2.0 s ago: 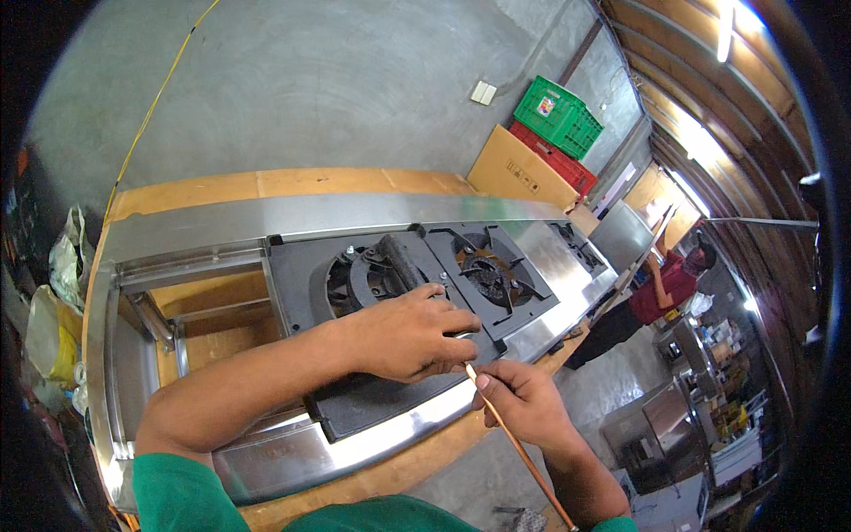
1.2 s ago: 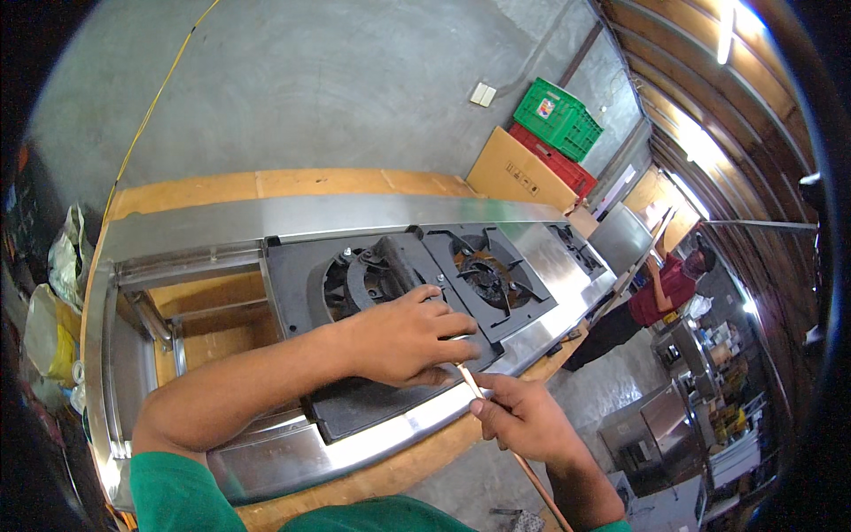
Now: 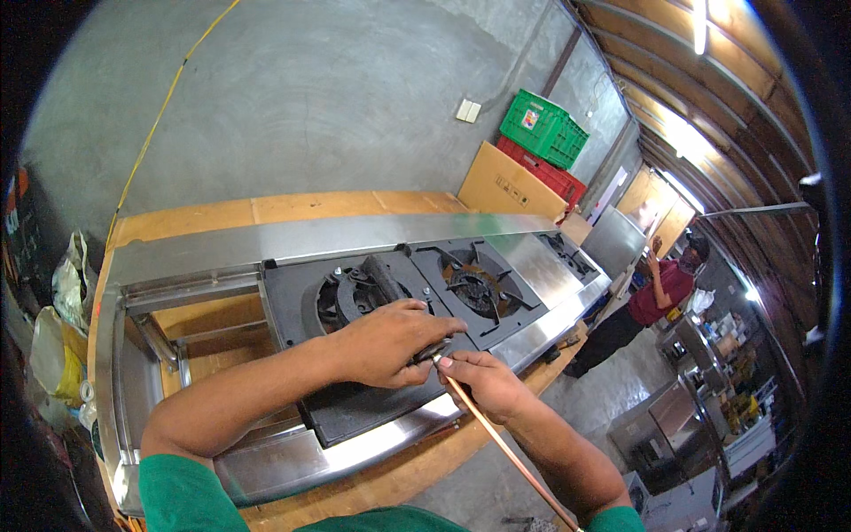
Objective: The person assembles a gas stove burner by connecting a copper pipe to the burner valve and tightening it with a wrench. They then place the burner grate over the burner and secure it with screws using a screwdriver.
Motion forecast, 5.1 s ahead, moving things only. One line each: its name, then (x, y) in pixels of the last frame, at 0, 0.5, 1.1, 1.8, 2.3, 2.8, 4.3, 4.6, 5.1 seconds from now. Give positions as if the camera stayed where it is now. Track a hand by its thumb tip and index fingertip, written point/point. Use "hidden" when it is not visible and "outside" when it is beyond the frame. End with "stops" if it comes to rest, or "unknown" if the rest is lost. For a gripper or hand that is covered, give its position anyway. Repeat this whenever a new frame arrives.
black cast-iron burner: (372, 290) (382, 290) (385, 305) stops
left hand: (428, 370)/(459, 328) (395, 379)/(427, 333) unknown
right hand: (440, 361)/(438, 383) (456, 335)/(459, 357) (455, 326)/(446, 331) (474, 315)/(463, 312) (441, 455)/(435, 456) (380, 515)/(384, 507) outside/(363, 529) stops

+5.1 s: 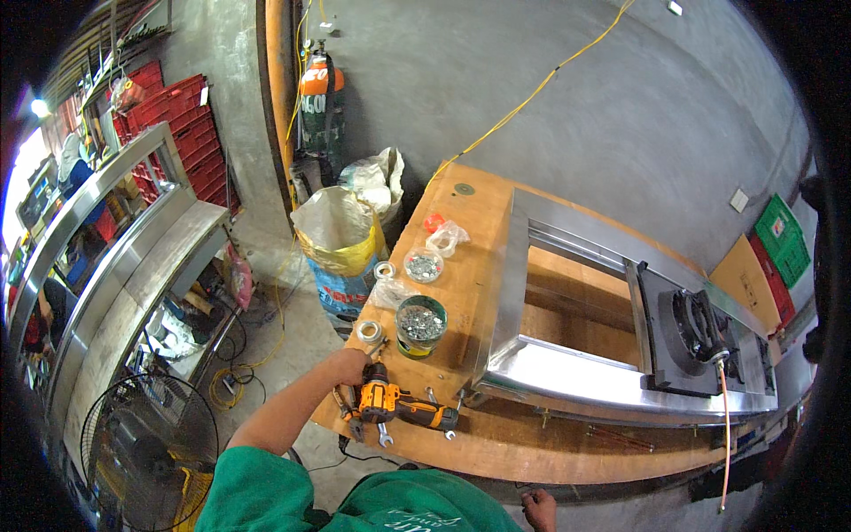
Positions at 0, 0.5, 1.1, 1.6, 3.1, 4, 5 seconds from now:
silver wrench: (382, 430) (380, 427) (355, 406) (391, 384) (768, 463) (771, 347) (751, 364)
dark open-end wrench: (376, 351) (378, 349) (365, 347) (396, 366) (714, 322) hidden (717, 339)
left hand: (358, 381)/(364, 369) (358, 376)/(360, 369) (350, 371)/(354, 364) (369, 399)/(374, 387) (715, 339)/(713, 334) (714, 355)/(721, 345) (717, 354)/(713, 351)
right hand: (521, 497)/(526, 497) (516, 496)/(522, 496) (517, 500)/(518, 502) (509, 483)/(515, 476) unknown

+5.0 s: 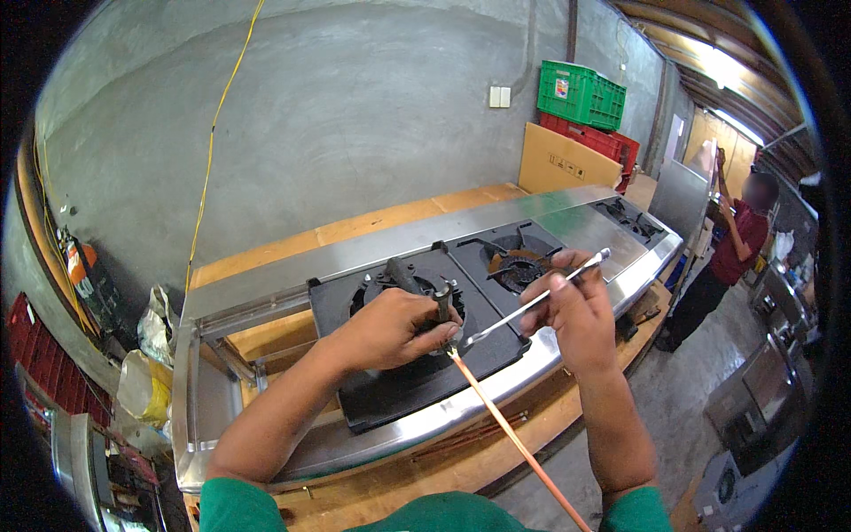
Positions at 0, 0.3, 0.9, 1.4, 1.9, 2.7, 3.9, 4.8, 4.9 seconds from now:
silver wrench: (537, 299) (493, 321) (434, 378) (383, 398) (513, 304) (495, 287) (474, 287) (443, 284) (445, 285)
dark open-end wrench: (443, 309) (440, 297) (434, 323) (410, 342) (408, 353) (394, 295) (432, 287) (545, 268) (536, 293)
left hand: (451, 331)/(452, 324) (450, 326)/(436, 318) (440, 350)/(448, 327) (431, 367)/(436, 339) (433, 351)/(438, 346) (418, 280)/(430, 287) (475, 275)/(472, 249) (458, 260)/(466, 270) (451, 256)/(467, 273)
right hand: (554, 279)/(549, 266) (472, 333)/(475, 307) (431, 388)/(417, 360) (403, 397)/(394, 373) (527, 278)/(527, 271) (488, 283)/(491, 268) (478, 270)/(460, 244) (584, 238)/(587, 164) (561, 271)/(549, 220)

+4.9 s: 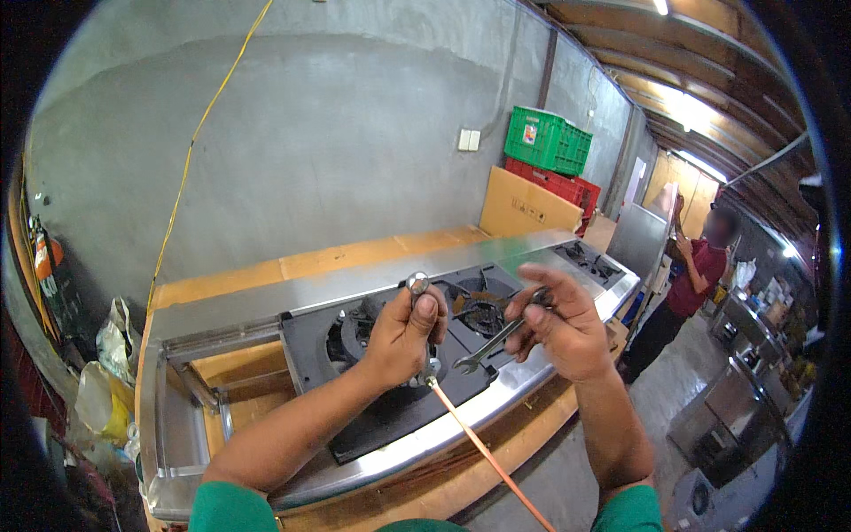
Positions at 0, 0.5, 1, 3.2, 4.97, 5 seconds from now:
silver wrench: (422, 325) (422, 317) (423, 308) (375, 364) (392, 369) (391, 367)
dark open-end wrench: (505, 332) (439, 370) hidden hidden (458, 391) (461, 391)
left hand: (429, 298)/(441, 314) (404, 295)/(439, 326) (415, 256)/(446, 315) (342, 326)/(376, 372) (341, 332)/(375, 381) (345, 334)/(378, 383)
right hand: (528, 313)/(519, 268) (448, 376)/(425, 359) (425, 384)/(403, 368) (450, 380)/(456, 377) (461, 397)/(471, 391) (464, 400)/(474, 394)

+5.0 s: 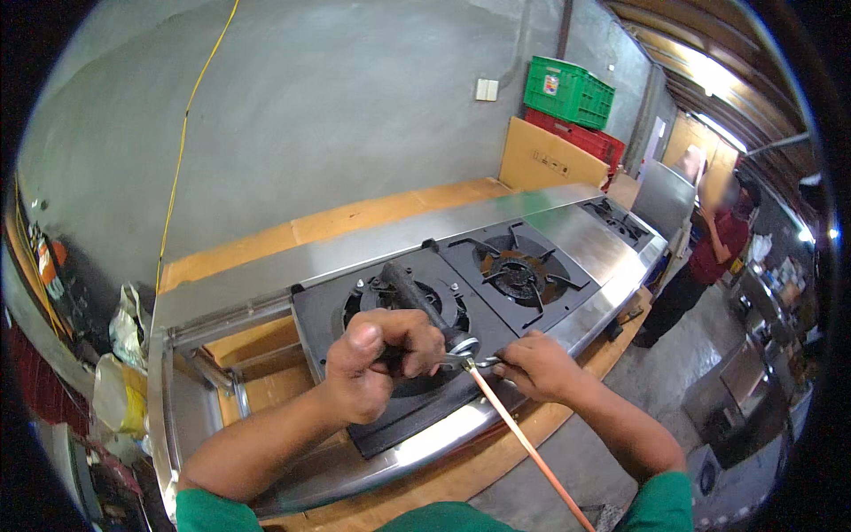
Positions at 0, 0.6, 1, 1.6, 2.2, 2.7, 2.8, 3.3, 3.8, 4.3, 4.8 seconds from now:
silver wrench: (419, 358) (413, 355) (394, 347) (426, 350) (420, 358) (417, 355) (415, 353) (428, 356) (412, 355) (411, 359) (435, 347)
dark open-end wrench: (489, 362) (481, 340) (477, 348) (472, 358) (464, 348) (470, 351) (468, 350) (477, 350) (469, 349) (467, 356) (474, 357)
left hand: (359, 325)/(402, 373) (362, 318)/(402, 366) (360, 314)/(399, 365) (358, 327)/(391, 377) (360, 322)/(394, 366) (356, 328)/(393, 372) (355, 333)/(391, 378) (361, 327)/(391, 366) (361, 327)/(392, 366) (365, 329)/(392, 373) (364, 339)/(379, 383)
right hand: (494, 372)/(503, 364) (501, 351)/(506, 345) (484, 365)/(491, 360) (473, 362)/(492, 357) (486, 346)/(496, 337) (460, 366)/(496, 345) (455, 370)/(494, 351) (475, 352)/(495, 347) (490, 352)/(504, 338) (458, 375)/(505, 353) (458, 375)/(503, 356)

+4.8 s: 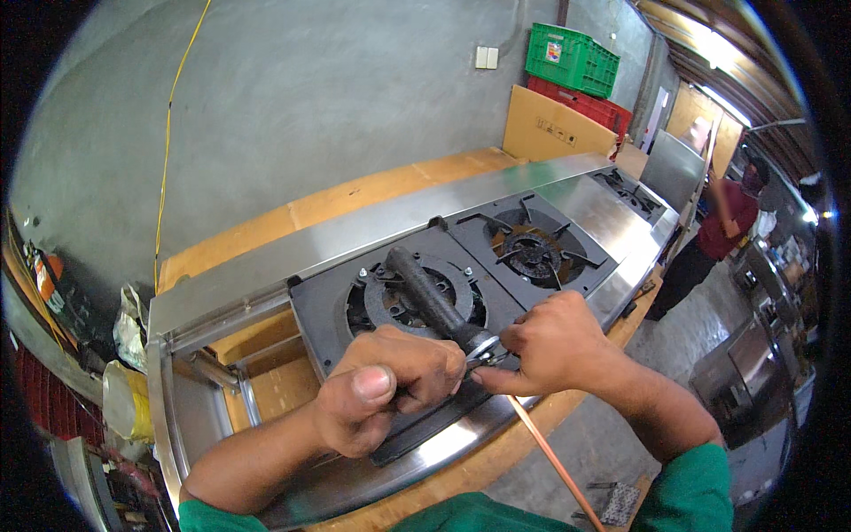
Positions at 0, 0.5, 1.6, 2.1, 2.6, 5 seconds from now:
silver wrench: (463, 368) (445, 374) (421, 376) (468, 369) (473, 361) (378, 502)
left hand: (377, 372)/(395, 405) (377, 359)/(395, 391) (383, 333)/(409, 378) (370, 355)/(393, 397) (363, 367)/(384, 418) (396, 504)/(390, 499)
right hand: (481, 379)/(528, 354) (490, 356)/(515, 351) (487, 374)/(521, 354) stops

